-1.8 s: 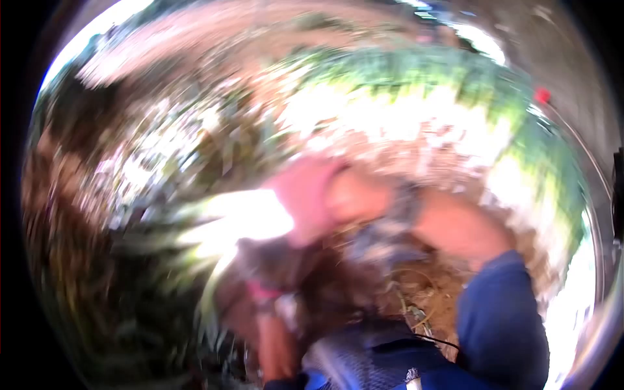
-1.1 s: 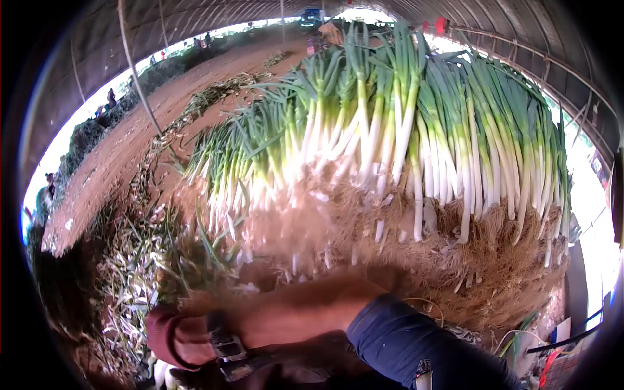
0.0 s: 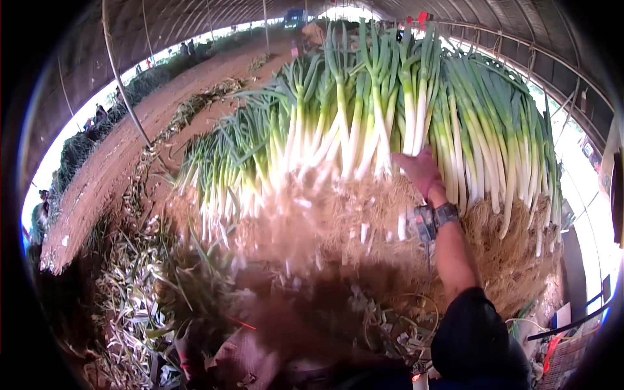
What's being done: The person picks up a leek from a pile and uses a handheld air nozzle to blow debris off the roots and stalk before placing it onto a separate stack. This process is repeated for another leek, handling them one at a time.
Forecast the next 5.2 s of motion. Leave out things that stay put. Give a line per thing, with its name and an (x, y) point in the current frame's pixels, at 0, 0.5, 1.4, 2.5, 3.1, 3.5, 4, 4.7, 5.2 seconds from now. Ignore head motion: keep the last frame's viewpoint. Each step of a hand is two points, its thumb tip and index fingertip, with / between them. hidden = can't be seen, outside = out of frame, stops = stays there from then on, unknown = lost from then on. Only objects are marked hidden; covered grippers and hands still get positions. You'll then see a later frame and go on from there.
bunch of peeled leeks: (417, 97) (385, 147) hidden hidden hidden hidden hidden hidden hidden
air nozzle gun: hidden hidden hidden (190, 322) outside outside outside outside outside
left hand: (194, 321)/(196, 317) (216, 386)/(206, 377) (233, 388)/(205, 382) outside unknown
right hand: (397, 152)/(426, 151) (359, 222)/(364, 210) (330, 337)/(334, 335) (191, 325)/(205, 332) outside outside outside/(279, 388) outside outside

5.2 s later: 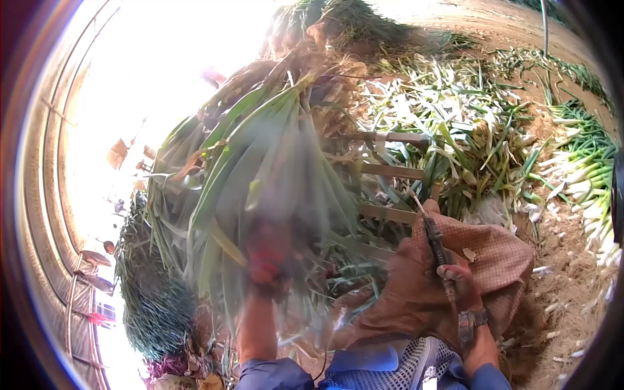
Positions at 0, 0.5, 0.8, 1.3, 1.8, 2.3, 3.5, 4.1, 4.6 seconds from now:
air nozzle gun: (434, 242) (451, 246) (474, 258) (484, 260) (442, 255) (430, 248) (450, 258) (450, 253) (436, 258)
bunch of unpeeled leeks: (278, 166) (319, 205) (355, 221) (381, 203) stops
leek: hidden hidden hidden (437, 210) (437, 210) (426, 203) (427, 204) (453, 244) (456, 232)
left hand: (290, 225)/(263, 204) (368, 271)/(355, 239) (376, 314)/(376, 297) (375, 339)/(373, 333) (436, 250)/(436, 247) (413, 227)/(407, 220) (429, 231)/(416, 226) (438, 240)/(433, 233) (403, 238)/(400, 228)
right hand: (445, 263)/(437, 250) (461, 274)/(452, 263) (480, 285)/(469, 267) (482, 295)/(486, 257) (440, 283)/(458, 256) (433, 271)/(443, 243) (455, 278)/(463, 248) (456, 274)/(467, 243) (440, 280)/(451, 247)

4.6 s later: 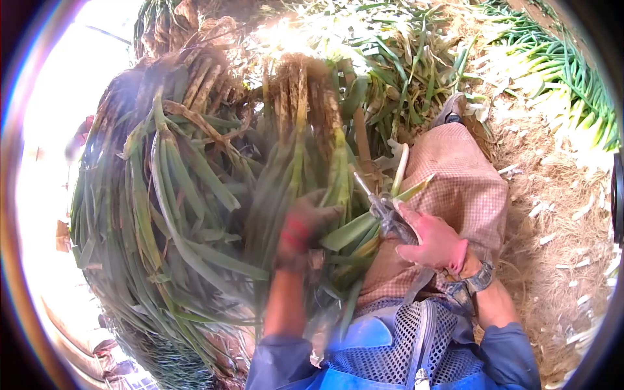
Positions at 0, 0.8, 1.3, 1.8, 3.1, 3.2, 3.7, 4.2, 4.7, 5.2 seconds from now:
air nozzle gun: (387, 216) (370, 169) (355, 126) (398, 199) (403, 190) (404, 188) (340, 200) (332, 174) (324, 108) (368, 199)
leek: (338, 164) (341, 165) (344, 158) (354, 152) (385, 149) stops
leek: hidden hidden hidden hidden (301, 140) (301, 140) (307, 146) (309, 143) (312, 143) (321, 147)
left hand: (338, 202)/(331, 188) (344, 201)/(332, 185) (354, 192)/(334, 179) (364, 184)/(352, 173) (408, 207)/(407, 196) (383, 190)/(379, 178) (319, 172)/(302, 160) (323, 166)/(301, 158) (322, 169)/(301, 158) (332, 181)/(310, 184)
right hand: (402, 243)/(401, 195) (384, 193)/(382, 157) (371, 146)/(373, 118) (420, 227)/(412, 181) (415, 218)/(418, 173) (414, 215)/(417, 170) (356, 229)/(353, 187) (351, 193)/(345, 160) (342, 130)/(334, 105) (389, 222)/(377, 184)

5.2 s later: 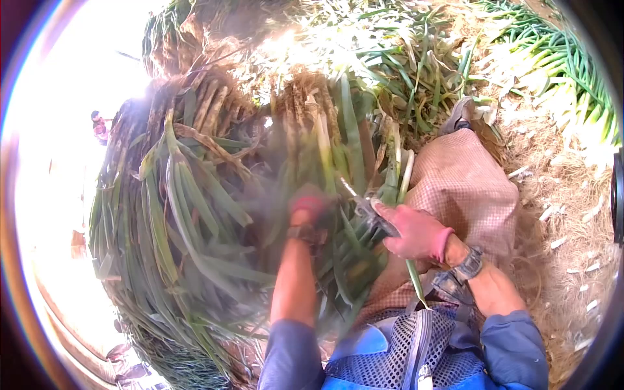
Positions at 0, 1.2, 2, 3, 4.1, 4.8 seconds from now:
air nozzle gun: (371, 214) (397, 201) (350, 130) (409, 170) (376, 170) (385, 191)
leek: (327, 164) (407, 189) (399, 164) stops
leek: hidden (340, 161) (335, 145) (342, 141) (358, 153) (378, 172)
left hand: (339, 197)/(319, 199) (376, 207)/(370, 208) (354, 164)/(335, 171) (308, 70)/(315, 70) (381, 193)/(364, 198) (342, 178)/(337, 169)
right hand: (391, 237)/(379, 199) (410, 228)/(404, 185) (368, 147)/(357, 124) (421, 197)/(416, 163) (393, 188)/(385, 152) (398, 214)/(393, 176)

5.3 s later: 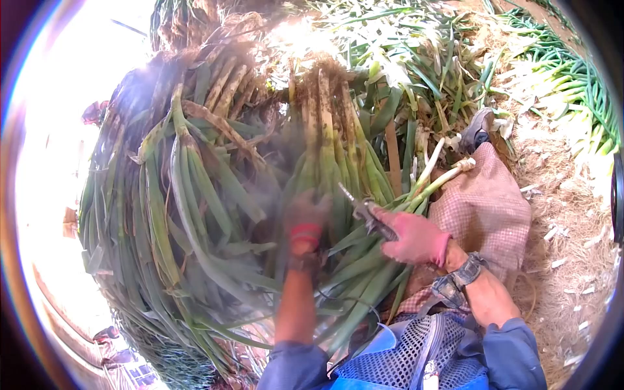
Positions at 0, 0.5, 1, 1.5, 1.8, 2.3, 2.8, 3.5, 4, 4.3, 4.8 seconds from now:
air nozzle gun: (370, 218) (367, 212) (355, 192) (346, 122) (353, 127) (406, 216) (436, 201) (385, 212) (358, 154) (346, 124) (368, 149)
leek: (328, 161) (328, 153) (327, 163) (332, 151) (334, 146) (357, 164) (410, 169) (423, 157) stops
leek: hidden hidden hidden hidden hidden hidden (345, 161) (342, 164) (338, 151) (341, 149) (351, 169)
left hand: (331, 193)/(313, 190) (310, 154)/(318, 158) (323, 181)/(315, 176) (343, 183)/(322, 173) (347, 182)/(324, 173) (359, 204)/(342, 200) (408, 194)/(393, 192) (343, 193)/(339, 187) (348, 174)/(336, 169) (352, 170)/(337, 166) (361, 214)/(349, 208)
right hand: (387, 236)/(379, 198) (383, 240)/(378, 203) (370, 213)/(363, 179) (358, 141)/(351, 112) (363, 147)/(358, 116) (421, 247)/(414, 203) (440, 235)/(442, 192) (401, 233)/(390, 194) (378, 177)/(363, 149) (365, 146)/(355, 121) (382, 168)/(374, 133)

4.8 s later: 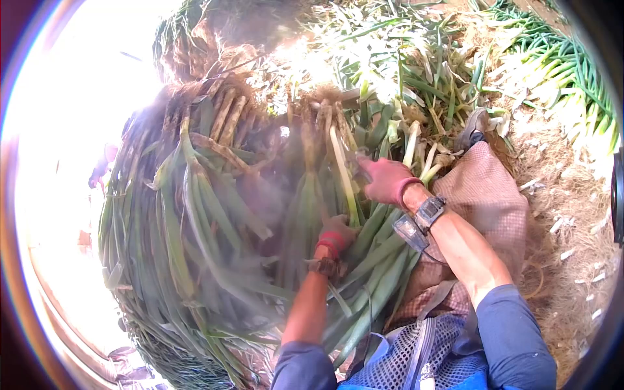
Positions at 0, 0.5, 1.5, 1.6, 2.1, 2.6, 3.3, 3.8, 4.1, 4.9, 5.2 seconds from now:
air nozzle gun: (358, 166) (410, 202) (385, 199) (382, 191) (367, 144) (381, 146) (398, 160) (411, 188) (396, 217) (366, 180) (354, 148)
leek: (347, 185) (384, 195) hidden hidden hidden hidden hidden hidden hidden hidden hidden
leek: hidden (351, 172) (354, 174) (355, 170) (357, 146) (373, 141) (391, 156) (392, 177) (370, 180) stops
left hand: (360, 226)/(349, 222) (390, 235)/(378, 226) (377, 204)/(380, 200) (370, 196)/(372, 192) (372, 175)/(361, 174) (378, 176)/(367, 180) (390, 195)/(378, 195) (392, 200)/(386, 202) (360, 219)/(359, 213) (360, 212)/(354, 205) (359, 201)/(347, 187)
right hand: (371, 181)/(363, 150) (419, 228)/(415, 187) (402, 217)/(392, 188) (401, 210)/(389, 185) (386, 159)/(372, 139) (394, 162)/(383, 141) (413, 178)/(404, 150) (423, 206)/(421, 171) (411, 234)/(403, 199) (378, 196)/(371, 172) (371, 165)/(361, 145)

